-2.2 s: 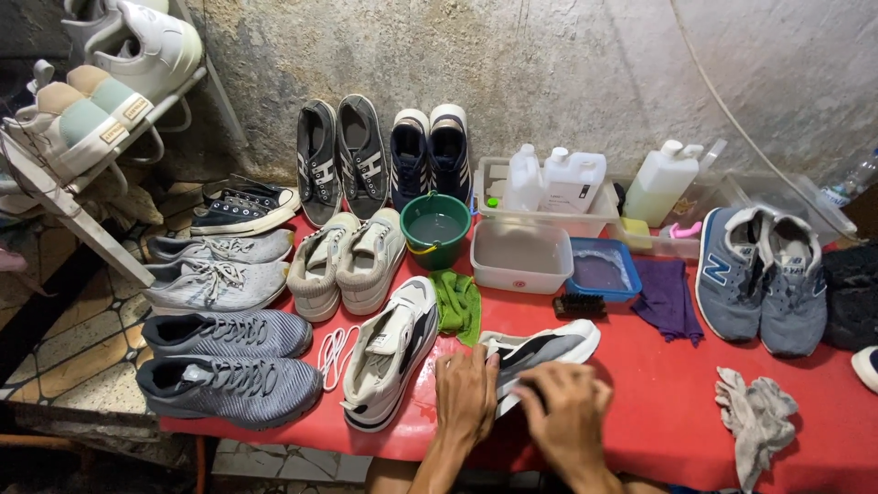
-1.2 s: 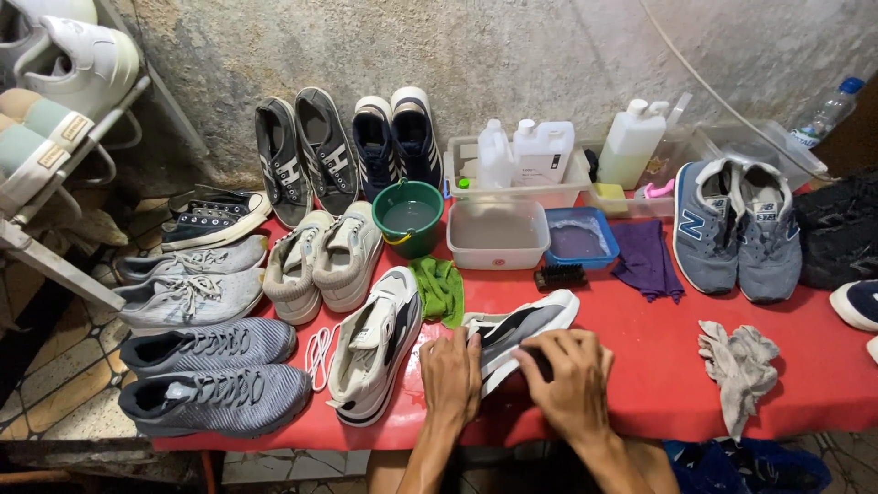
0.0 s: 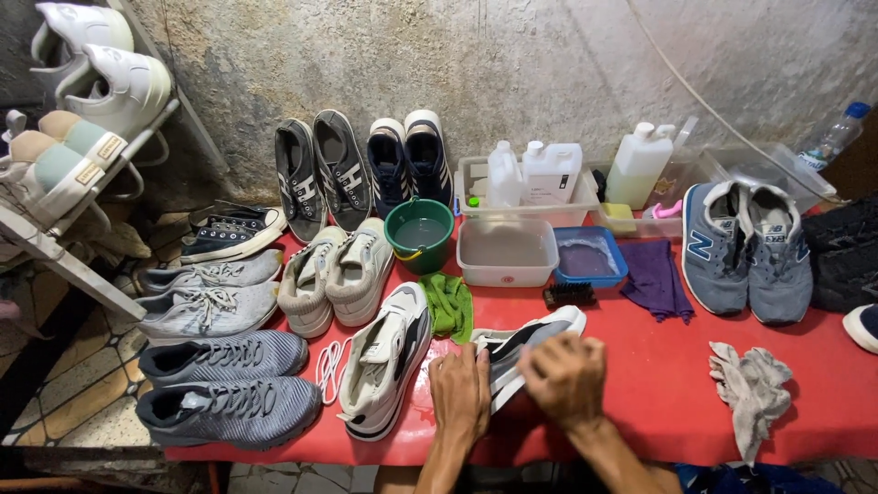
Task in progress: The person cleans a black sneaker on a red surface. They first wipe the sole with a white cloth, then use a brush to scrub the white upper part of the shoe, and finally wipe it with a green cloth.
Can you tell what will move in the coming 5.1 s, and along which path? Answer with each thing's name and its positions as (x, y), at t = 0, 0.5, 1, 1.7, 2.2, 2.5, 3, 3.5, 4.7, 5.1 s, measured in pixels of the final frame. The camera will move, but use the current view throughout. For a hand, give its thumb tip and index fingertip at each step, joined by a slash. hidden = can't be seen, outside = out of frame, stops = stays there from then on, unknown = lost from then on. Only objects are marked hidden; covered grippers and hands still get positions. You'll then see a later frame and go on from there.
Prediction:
black scrubbing brush: hidden hidden hidden hidden hidden hidden hidden hidden (567, 350) (580, 334)
right hand: (518, 353)/(528, 364) (508, 358)/(518, 373) (516, 352)/(526, 370) (517, 354)/(528, 374) (513, 362)/(523, 380) (513, 360)/(524, 374) (529, 347)/(539, 367) (528, 350)/(538, 365) (554, 332)/(564, 350) (559, 322)/(571, 343)

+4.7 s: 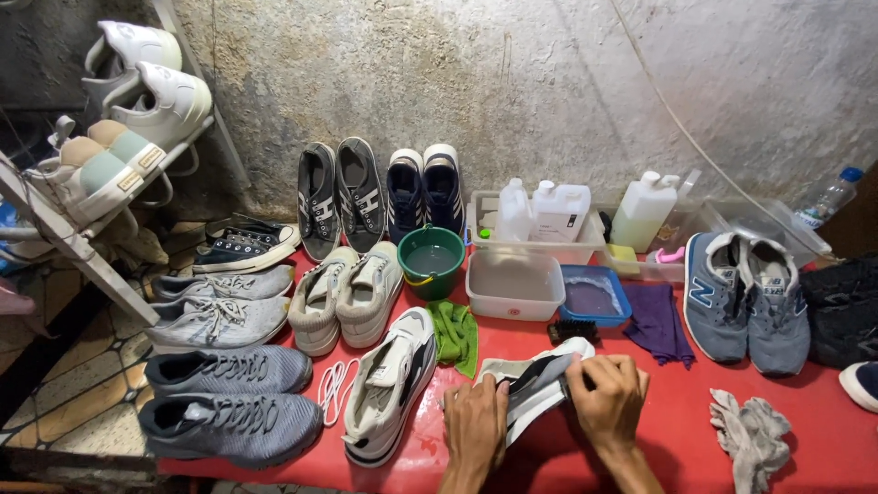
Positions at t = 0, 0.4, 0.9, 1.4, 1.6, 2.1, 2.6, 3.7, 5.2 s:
black scrubbing brush: (576, 386) (588, 371) (604, 353) (598, 354) (588, 353) hidden hidden hidden hidden
right hand: (564, 367)/(573, 386) (568, 357)/(580, 379) (588, 333)/(604, 359) (587, 333)/(594, 353) (574, 328)/(587, 348) (565, 338)/(575, 354) (534, 367)/(546, 387) (544, 377)/(549, 392) (554, 369)/(559, 386)

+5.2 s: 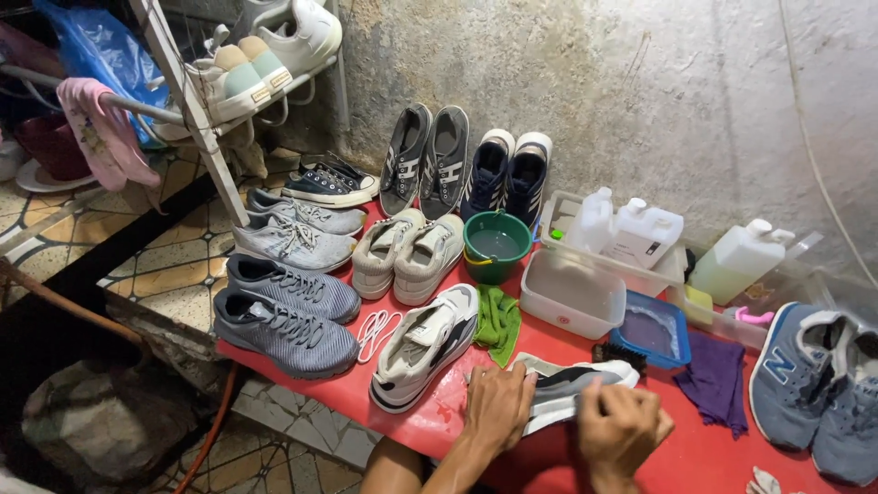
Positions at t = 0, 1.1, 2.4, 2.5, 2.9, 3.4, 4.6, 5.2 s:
black scrubbing brush: hidden hidden hidden hidden hidden hidden (656, 373) (646, 355)
right hand: (590, 382)/(590, 399) (566, 394)/(571, 415) (582, 386)/(587, 406) (559, 395)/(568, 415) (583, 383)/(588, 406) (567, 389)/(574, 413) (642, 348)/(640, 370) (630, 329)/(638, 353)

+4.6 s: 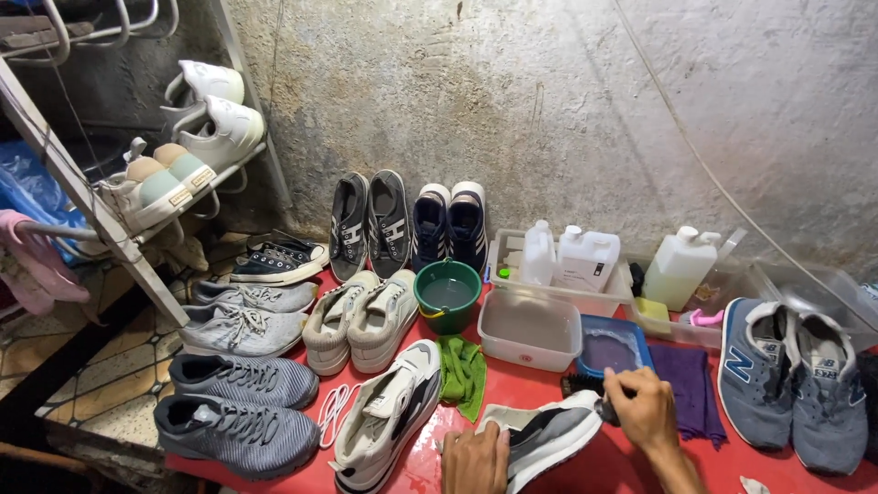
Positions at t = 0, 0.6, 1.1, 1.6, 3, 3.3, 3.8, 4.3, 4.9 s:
black scrubbing brush: (613, 406) (603, 388) (601, 420) (598, 459) hidden hidden hidden outside outside
green cloth: (462, 373) (462, 373) (462, 373) (462, 373) (450, 370) (553, 376) (629, 424) (604, 434) (606, 421)
left hand: (507, 434)/(497, 442) (499, 429)/(490, 439) (500, 430)/(492, 438) (504, 435)/(496, 442) (508, 442)/(499, 445) (503, 427)/(492, 424) (506, 429)/(496, 438) stops
right hand: (600, 380)/(603, 403) (587, 361)/(600, 385) (557, 405)/(572, 423) (600, 430)/(599, 450) (456, 385)/(457, 370) (562, 394)/(569, 361) (640, 436)/(640, 394) (605, 455)/(595, 406) (619, 444)/(596, 399)

